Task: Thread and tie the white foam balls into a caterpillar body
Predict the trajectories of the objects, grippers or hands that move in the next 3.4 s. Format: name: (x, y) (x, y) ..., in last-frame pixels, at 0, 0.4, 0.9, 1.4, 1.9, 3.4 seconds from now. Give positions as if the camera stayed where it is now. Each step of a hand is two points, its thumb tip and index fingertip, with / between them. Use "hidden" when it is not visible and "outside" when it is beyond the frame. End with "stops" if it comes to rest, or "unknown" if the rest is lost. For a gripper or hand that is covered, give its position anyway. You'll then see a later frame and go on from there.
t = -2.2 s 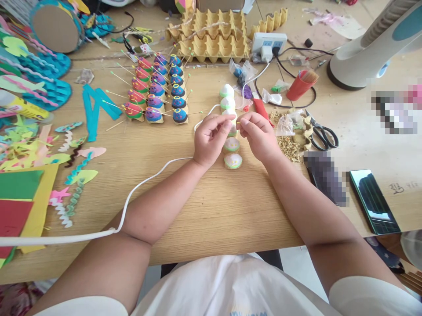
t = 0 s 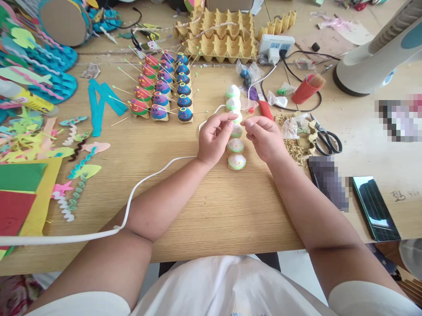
thin wooden toothpick: (239, 124) (240, 126) (241, 126) (245, 124) (248, 124) (245, 117)
left hand: (233, 122)/(237, 117) (234, 123)/(238, 118) (235, 124)/(239, 119) (239, 126)/(242, 121) (246, 129)/(245, 128) (240, 122)/(239, 124)
right hand: (246, 117)/(246, 128) (248, 117)/(244, 129) (250, 114)/(246, 132) (254, 112)/(243, 134) (253, 114)/(243, 140) (244, 119)/(243, 125)

